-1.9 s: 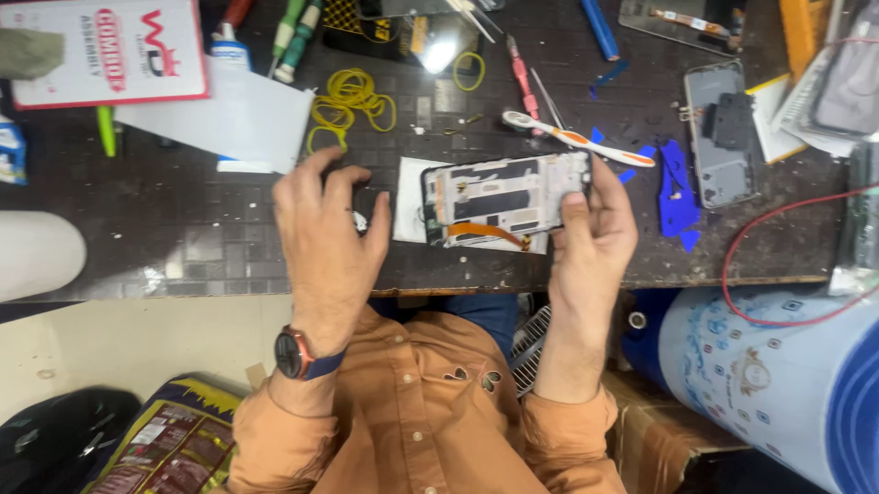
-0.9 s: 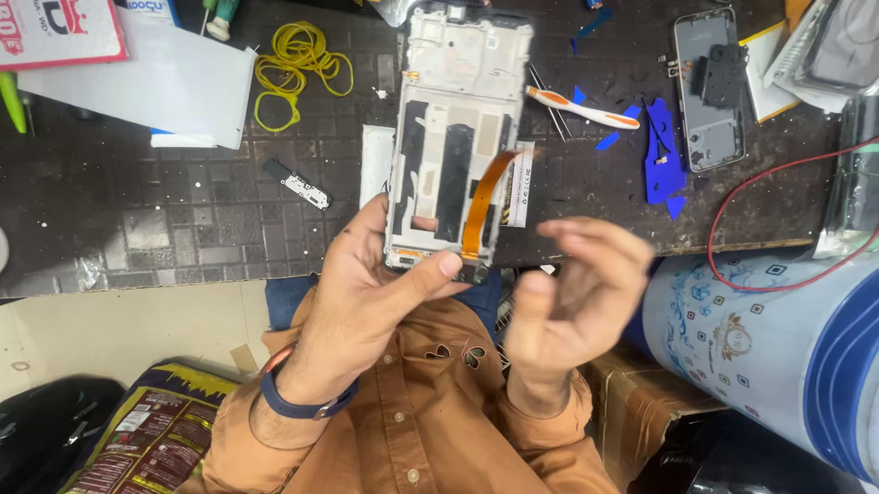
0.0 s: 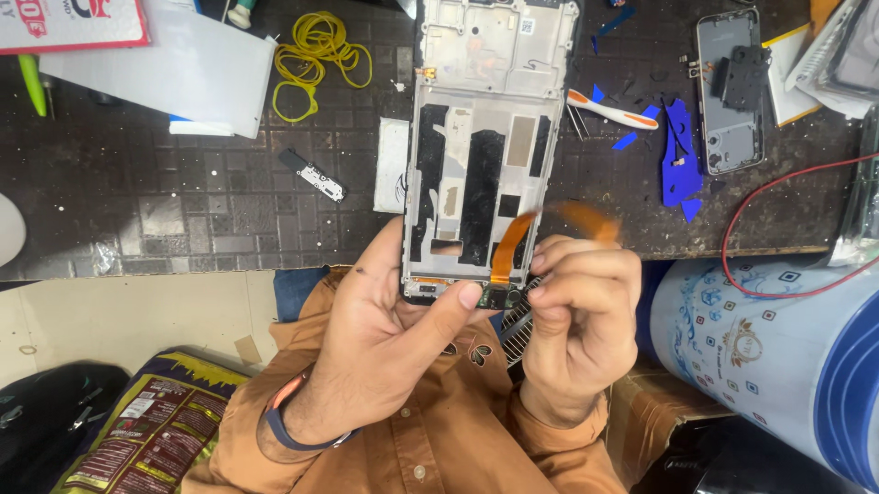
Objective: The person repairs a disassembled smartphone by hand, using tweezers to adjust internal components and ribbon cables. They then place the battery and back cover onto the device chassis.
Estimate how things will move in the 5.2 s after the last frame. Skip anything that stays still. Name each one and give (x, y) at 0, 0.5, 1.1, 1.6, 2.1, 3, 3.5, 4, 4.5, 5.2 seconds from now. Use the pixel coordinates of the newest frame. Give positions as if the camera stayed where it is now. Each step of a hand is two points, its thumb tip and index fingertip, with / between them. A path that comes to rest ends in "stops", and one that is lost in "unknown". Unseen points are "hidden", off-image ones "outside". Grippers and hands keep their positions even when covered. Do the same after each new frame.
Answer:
smartphone chassis: (485, 148) (449, 153) (435, 154) (499, 137) (488, 143) (471, 144) (472, 137) (472, 135) (473, 136) (474, 143)
orange ribbon cable: (529, 220) (501, 202) (495, 211) (491, 211) (491, 189) (455, 170) (447, 172) (464, 170) (463, 172) (527, 125)
left hand: (470, 284)/(470, 224) (477, 291)/(453, 219) (473, 295)/(451, 217) (437, 225)/(438, 148) (422, 191)/(439, 119) (415, 194)/(398, 101) (417, 194)/(407, 146) (419, 192)/(403, 162) (417, 191)/(399, 165) (422, 195)/(404, 152)
right hand: (533, 292)/(538, 288) (535, 271)/(541, 275) (530, 267)/(538, 268) (534, 196)/(578, 163) (510, 182)/(580, 135) (558, 190)/(570, 144) (442, 181)/(442, 153) (433, 172)/(443, 163) (435, 174)/(444, 170) (437, 204)/(459, 169)

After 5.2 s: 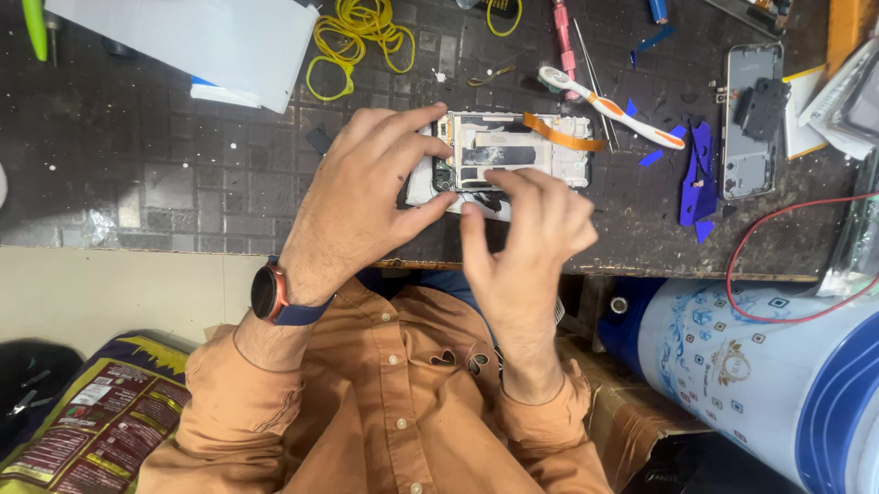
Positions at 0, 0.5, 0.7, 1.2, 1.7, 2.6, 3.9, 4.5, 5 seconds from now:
left hand: (451, 197)/(439, 153) (446, 201)/(439, 150) (446, 198)/(446, 158) (441, 198)/(446, 162) (442, 198)/(442, 158) (448, 198)/(452, 178) (458, 192)/(444, 184) (453, 195)/(440, 181) (457, 191)/(460, 149)
right hand: (465, 209)/(493, 175) (458, 195)/(473, 180) (459, 194)/(471, 180) (460, 199)/(471, 191) (473, 198)/(484, 195) (460, 205)/(470, 201) (481, 202)/(489, 201) (484, 204)/(493, 193) (488, 196)/(496, 193)

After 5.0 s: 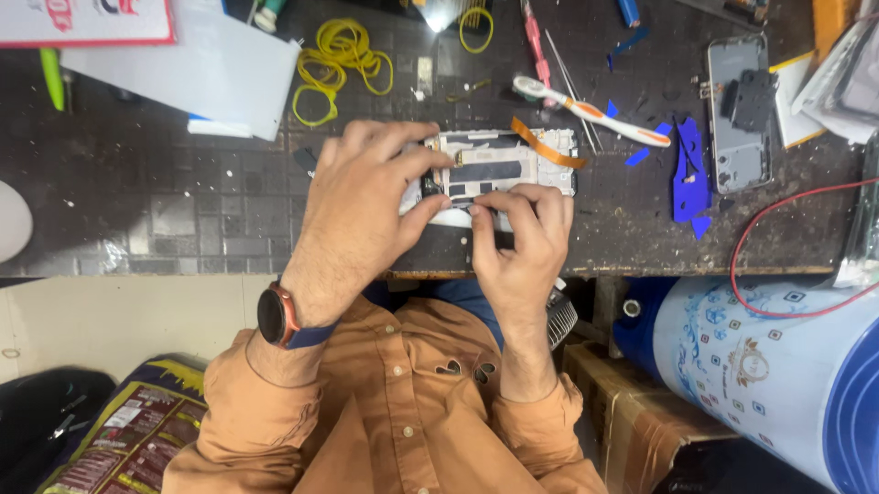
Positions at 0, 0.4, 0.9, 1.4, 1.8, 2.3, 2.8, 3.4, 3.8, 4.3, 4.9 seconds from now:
metal tweezers: (575, 92) (575, 92) (575, 92) (575, 92) (562, 59) (762, 18) (532, 226) (517, 236) (514, 237) (518, 231) (518, 252)
left hand: (443, 204)/(443, 164) (445, 200)/(446, 155) (448, 196)/(445, 152) (444, 194)/(443, 143) (448, 195)/(442, 146) (448, 198)/(441, 152) (449, 197)/(446, 153) stops
right hand: (477, 207)/(483, 203) (475, 202)/(482, 196) (472, 200)/(477, 193) (502, 189)/(525, 176) (562, 67)/(579, 60) (803, 19)/(806, 14) (506, 221)/(526, 214) (479, 226)/(518, 223) (476, 223)/(514, 221) (479, 218)/(517, 218) (477, 231)/(518, 236)

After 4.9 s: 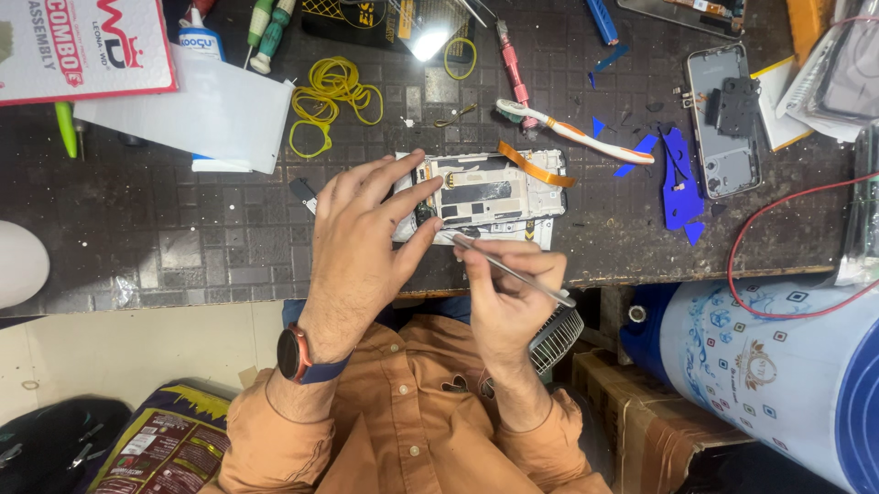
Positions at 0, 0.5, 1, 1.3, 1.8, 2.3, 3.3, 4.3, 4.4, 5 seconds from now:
smartphone chassis: (490, 188) (492, 189) (491, 190) (491, 190) (489, 190) (487, 192) (488, 192) (477, 206) stops
metal tweezers: (514, 273) (507, 276) (509, 277) (514, 278) (525, 275) (535, 276) (575, 304) (491, 273) (492, 274) (593, 294)
left hand: (438, 226)/(437, 180) (439, 227)/(438, 182) (439, 226)/(438, 181) (438, 227)/(439, 182) (446, 230)/(440, 186) (447, 231)/(432, 163) (447, 230)/(432, 160) (442, 254)/(399, 163) (442, 257)/(418, 177) (459, 255)/(469, 233)
right hand: (472, 255)/(512, 258) (465, 252)/(487, 254) (465, 248)/(487, 254) (473, 245)/(492, 252) (480, 240)/(502, 248) (492, 240)/(509, 247) (557, 277)/(565, 274) (480, 243)/(491, 235) (478, 244)/(490, 234) (573, 280)/(554, 247)

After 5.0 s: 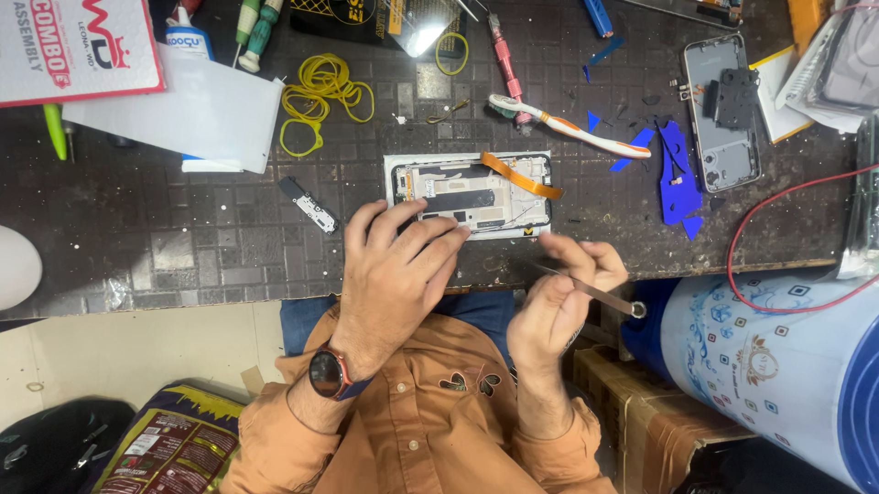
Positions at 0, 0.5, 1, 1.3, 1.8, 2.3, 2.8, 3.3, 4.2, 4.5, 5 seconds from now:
metal tweezers: (588, 290) (545, 267) (540, 264) (539, 262) (543, 262) (547, 263) (565, 262) (575, 264) (567, 255) stops
left hand: (452, 252)/(462, 229) (451, 248)/(461, 230) (449, 244)/(458, 231) (447, 245)/(459, 230) (447, 244)/(459, 229) (447, 244)/(459, 231) (449, 245)/(461, 230) (450, 244)/(460, 231) (436, 253)/(480, 232) stops
right hand: (568, 276)/(549, 242) (512, 255)/(508, 245) (507, 247)/(505, 242) (506, 245)/(505, 239) (505, 242)/(505, 236) (511, 239)/(510, 235) (530, 237)/(531, 234) (540, 238)/(540, 235) (531, 240)/(549, 236) stops

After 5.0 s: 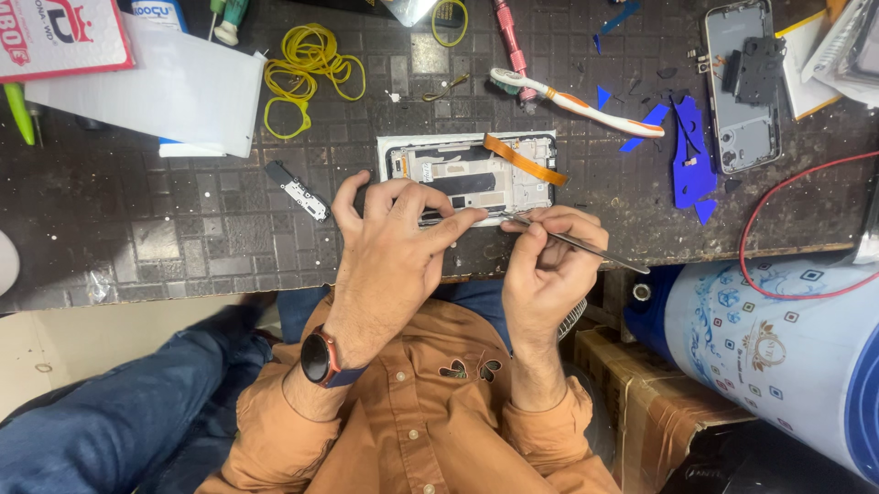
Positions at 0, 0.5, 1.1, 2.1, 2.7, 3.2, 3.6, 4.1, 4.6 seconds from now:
metal tweezers: (577, 244) (604, 271) (537, 225) (631, 251) (538, 223) (589, 220) (606, 254) (591, 242) (588, 244)
left hand: (432, 240)/(482, 215) (434, 242)/(482, 216) (440, 244)/(486, 213) (439, 247)/(496, 217) stops
right hand: (531, 222)/(553, 220) (570, 246)/(585, 246) (517, 216)/(528, 209) (616, 245)/(601, 223) (521, 219)/(529, 210) (580, 214)/(570, 200) (579, 244)/(561, 213) (536, 229)/(559, 219) (535, 226)/(556, 218)

